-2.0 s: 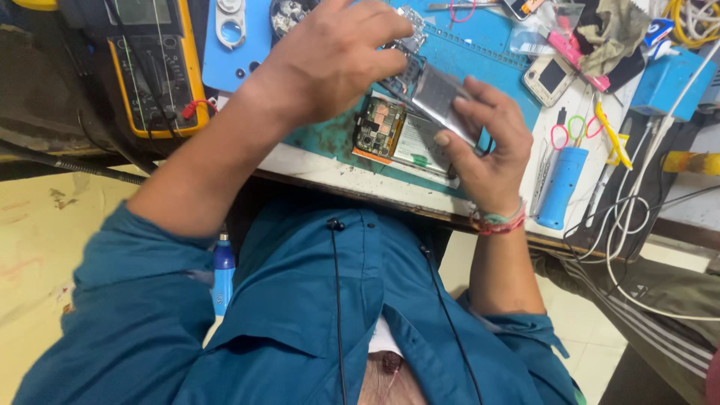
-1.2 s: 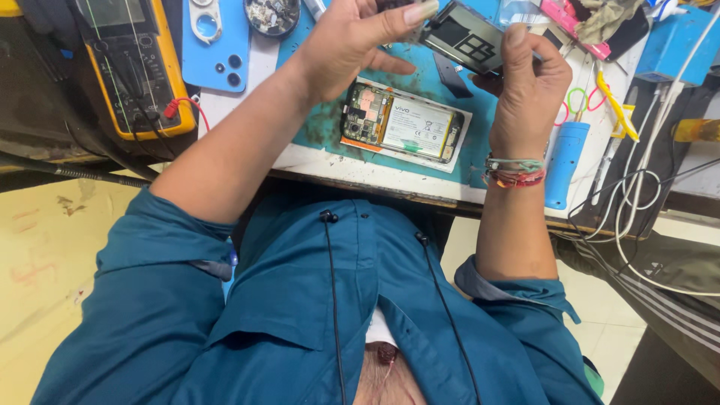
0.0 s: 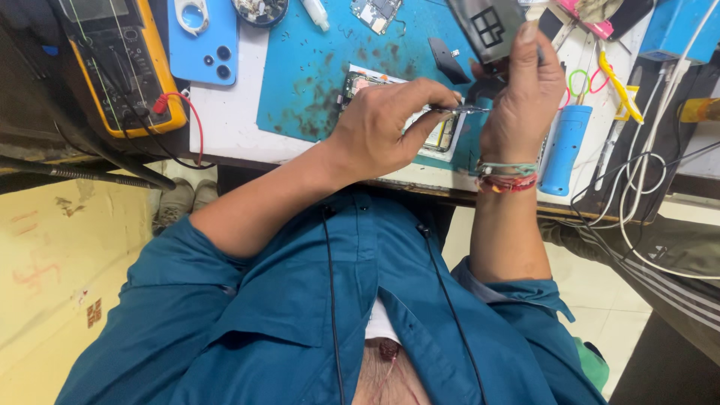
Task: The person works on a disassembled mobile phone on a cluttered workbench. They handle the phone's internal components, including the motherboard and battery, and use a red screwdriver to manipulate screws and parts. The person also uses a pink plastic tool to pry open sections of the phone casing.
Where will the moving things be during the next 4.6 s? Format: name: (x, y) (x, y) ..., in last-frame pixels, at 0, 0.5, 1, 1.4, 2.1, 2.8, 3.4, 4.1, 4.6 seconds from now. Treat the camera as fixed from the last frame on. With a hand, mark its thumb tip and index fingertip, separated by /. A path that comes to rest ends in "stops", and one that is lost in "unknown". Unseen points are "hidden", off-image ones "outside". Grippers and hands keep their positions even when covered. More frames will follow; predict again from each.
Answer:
opened vivo smartphone: (403, 110) (403, 110) (399, 113) (395, 109) (391, 106) (386, 107) (394, 109) stops
phone midframe with silver metal plate: (486, 23) (475, 39) stops
black motherboard cover plate: (456, 109) (367, 99) (367, 105) (366, 97) (366, 94) (363, 95) (366, 101) (404, 107) (403, 103)
left hand: (441, 116)/(448, 102) (344, 100)/(358, 99) (338, 97)/(354, 87) (329, 124)/(342, 104) (336, 124)/(349, 105) (335, 123)/(348, 98) (321, 113)/(334, 87) (333, 125)/(356, 100) (309, 114)/(315, 68)
right hand: (533, 35)/(509, 29) (416, 122)/(433, 65) (367, 141)/(372, 81) (366, 138)/(368, 77) (374, 126)/(369, 79) (369, 121)/(368, 78) (369, 128)/(382, 82) (426, 97)/(432, 80) (419, 90)/(427, 72)

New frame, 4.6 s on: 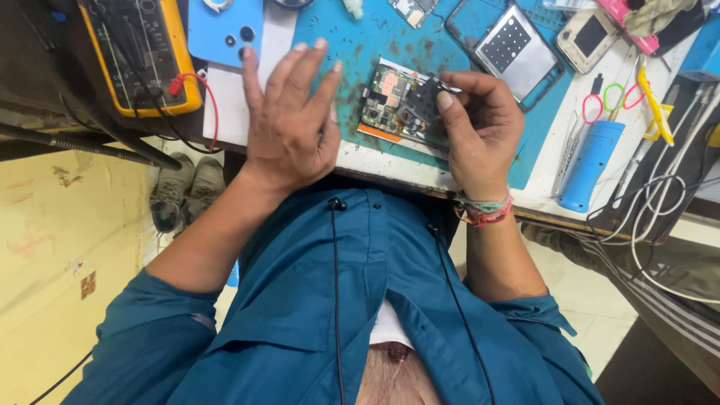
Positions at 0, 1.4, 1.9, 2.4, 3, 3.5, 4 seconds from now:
opened vivo smartphone: (416, 110) (413, 107) (405, 106) (408, 113) (430, 117) (427, 114) (421, 111)
phone midframe with silver metal plate: (506, 45) (506, 45) (506, 45) (506, 45) (502, 52) (520, 59) (425, 110)
black motherboard cover plate: (424, 107) (385, 96) (384, 93) (387, 91) (393, 98) stops
left hand: (327, 113)/(336, 66) (347, 125)/(366, 109) (349, 128)/(367, 101) (377, 150)/(388, 103) (398, 160)/(383, 104) (398, 168)/(388, 94) (394, 155)/(380, 80)
right hand: (441, 95)/(452, 77) (399, 77)/(408, 77) (385, 118)/(397, 83) (397, 119)/(398, 90) (496, 101)/(536, 48) (513, 97)/(555, 51) (432, 147)/(456, 94)

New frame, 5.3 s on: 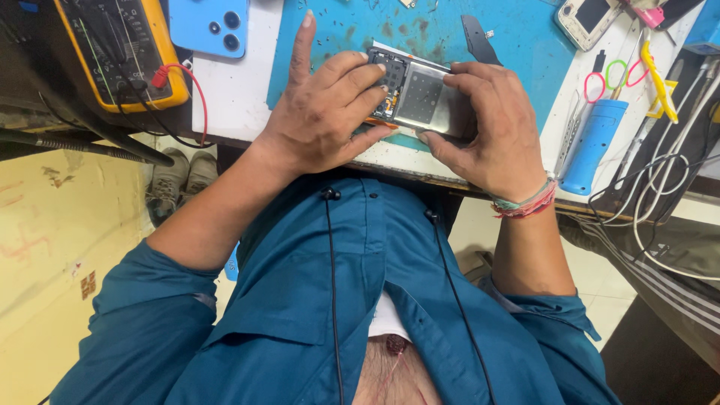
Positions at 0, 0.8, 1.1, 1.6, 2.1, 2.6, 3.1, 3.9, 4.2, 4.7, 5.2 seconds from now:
opened vivo smartphone: (416, 97) (416, 97) (414, 97) (415, 94) (416, 96) (413, 95) (412, 91) (411, 97) (408, 102) (421, 105) (426, 109)
phone midframe with silver metal plate: (419, 97) (418, 97) (417, 97) (417, 94) (418, 95) (415, 95) (416, 88) (414, 98) (411, 103) (424, 107) (432, 111)
left hand: (384, 130)/(375, 92) (385, 129)/(375, 96) (389, 127)/(385, 94) (388, 115)/(378, 93) (383, 125)/(387, 88) (386, 130)/(391, 99) (378, 132)/(372, 100) (368, 123)/(384, 60) (371, 106)/(371, 72) (366, 122)/(368, 65) (378, 133)/(395, 56)
right hand: (431, 137)/(452, 81) (429, 135)/(453, 81) (429, 136)/(450, 80) (429, 135)/(450, 80) (428, 136)/(447, 80) (426, 139)/(445, 82) (392, 140)/(406, 93) (404, 139)/(428, 69) (392, 137)/(413, 61) (440, 152)/(468, 86) (443, 158)/(484, 98)

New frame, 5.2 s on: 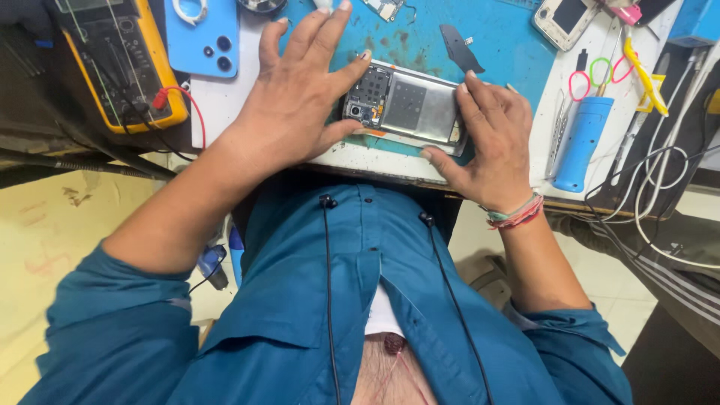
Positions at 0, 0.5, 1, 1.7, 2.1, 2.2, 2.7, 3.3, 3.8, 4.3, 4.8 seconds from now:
opened vivo smartphone: (405, 104) (397, 112) (417, 114) (416, 109) (422, 108) (422, 91) (408, 69) (418, 99) (415, 93) (423, 110) (442, 111)
phone midframe with silver metal plate: (407, 104) (399, 112) (416, 112) (416, 107) (422, 105) (422, 88) (411, 51) (418, 94) (415, 88) hidden hidden
left hand: (361, 131)/(369, 54) (408, 155)/(430, 132) (407, 123)/(429, 96) (404, 112)/(420, 93) (398, 108)/(407, 72) (388, 103)/(391, 56) (369, 81)/(377, 46) (376, 98)/(392, 81) (364, 98)/(375, 77) (399, 136)/(407, 89) (422, 129)/(439, 109)
right hand: (426, 151)/(461, 88) (423, 164)/(452, 127) (435, 121)/(444, 97) (437, 110)/(452, 89) (431, 102)/(449, 72) (434, 100)/(459, 66) (415, 93)/(428, 59) (456, 115)/(482, 77) (460, 120)/(478, 90) (460, 115)/(481, 81) (449, 119)/(472, 92)

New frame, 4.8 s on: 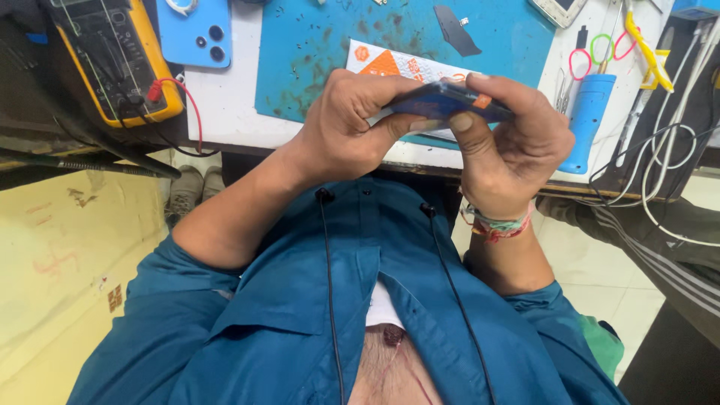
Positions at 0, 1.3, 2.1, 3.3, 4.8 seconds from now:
opened vivo smartphone: (444, 101) (392, 60) (383, 71) (382, 82) (389, 84)
left hand: (424, 121)/(442, 99) (384, 73)/(391, 54) (380, 85)/(389, 70) (386, 102)/(392, 73) (369, 51)/(380, 37)
right hand: (451, 110)/(475, 81) (408, 111)/(427, 70) (405, 131)/(432, 105) (428, 126)/(436, 107) (425, 123)/(426, 99)

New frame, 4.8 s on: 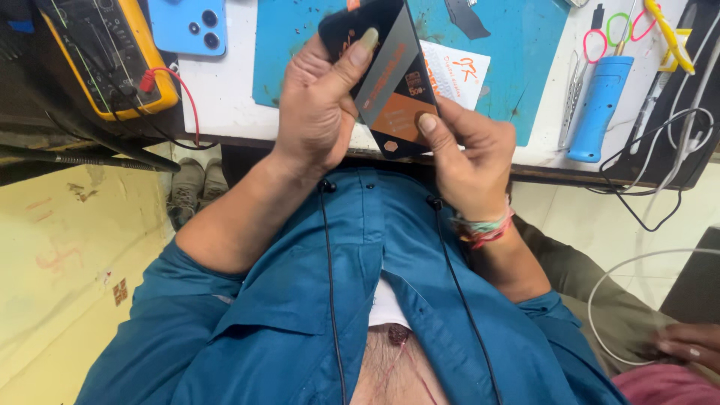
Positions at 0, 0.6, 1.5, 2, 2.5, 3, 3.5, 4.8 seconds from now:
opened vivo smartphone: (385, 77) (426, 61) (410, 93) (414, 87) (411, 88) (423, 88) stops
left hand: (363, 42)/(374, 26) (409, 95)/(429, 74) (381, 140)/(378, 41) (382, 130)/(379, 36) (370, 130)/(358, 28) (383, 128)/(384, 33) (352, 119)/outside (325, 48)/(315, 27)
right hand: (425, 116)/(426, 90) (437, 118)/(451, 82) (542, 83)/(559, 64) (534, 87)/(550, 70) (522, 90)/(538, 75) (497, 96)/(512, 79) (558, 69)/(577, 39) (447, 105)/(451, 95)

